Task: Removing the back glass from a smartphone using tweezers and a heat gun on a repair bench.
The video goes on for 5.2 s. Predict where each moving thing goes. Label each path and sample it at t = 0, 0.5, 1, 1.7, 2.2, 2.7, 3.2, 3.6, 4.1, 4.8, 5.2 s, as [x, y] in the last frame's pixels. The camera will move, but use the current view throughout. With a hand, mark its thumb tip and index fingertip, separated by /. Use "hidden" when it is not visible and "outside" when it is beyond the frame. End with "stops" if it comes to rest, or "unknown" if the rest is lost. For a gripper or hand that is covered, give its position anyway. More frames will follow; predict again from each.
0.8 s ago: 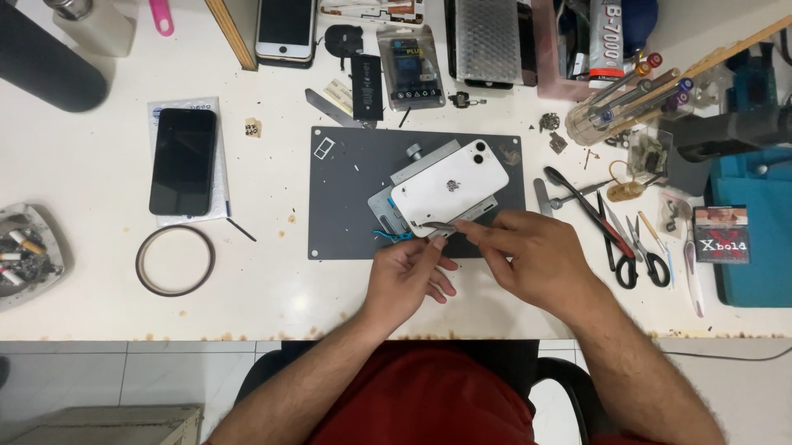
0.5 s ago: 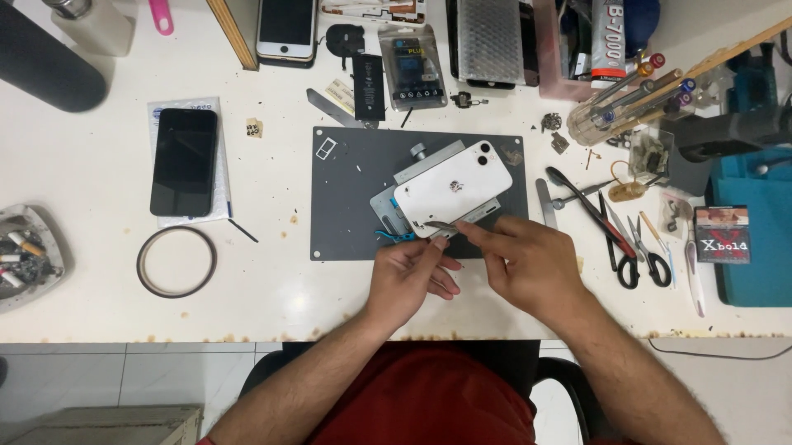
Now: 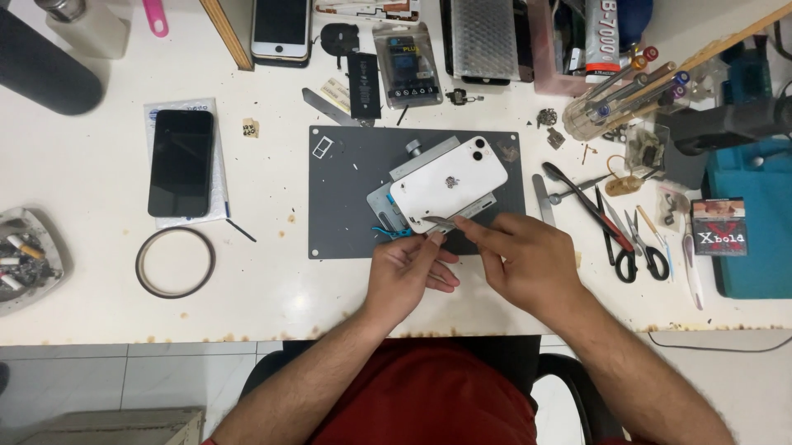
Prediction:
white smartphone in metal clamp holder: [447, 185] [448, 185] [446, 186] [445, 186] [444, 185] [444, 185] [460, 191] [454, 204] [450, 207] [448, 222] [449, 219]
metal scalpel knife: [460, 226] [460, 228] [462, 224] [458, 224] [454, 225] [535, 175] [524, 227] [507, 264] [535, 151] [521, 203] [468, 191]
left hand: [439, 236]/[450, 248] [440, 235]/[452, 254] [436, 235]/[446, 244] [436, 234]/[447, 248] [434, 235]/[445, 241] [432, 232]/[443, 242] [428, 226]/[434, 242] [411, 216]/[414, 225] [420, 227]/[429, 244] [415, 205]/[419, 226] [422, 219]/[416, 215]
right hand: [489, 239]/[462, 225] [486, 247]/[460, 228] [485, 240]/[456, 221] [481, 242]/[461, 223] [475, 247]/[459, 225] [497, 198]/[519, 210] [480, 218]/[504, 229] [459, 262]/[483, 276] [503, 174]/[524, 192] [506, 198]/[505, 221] [485, 200]/[472, 187]

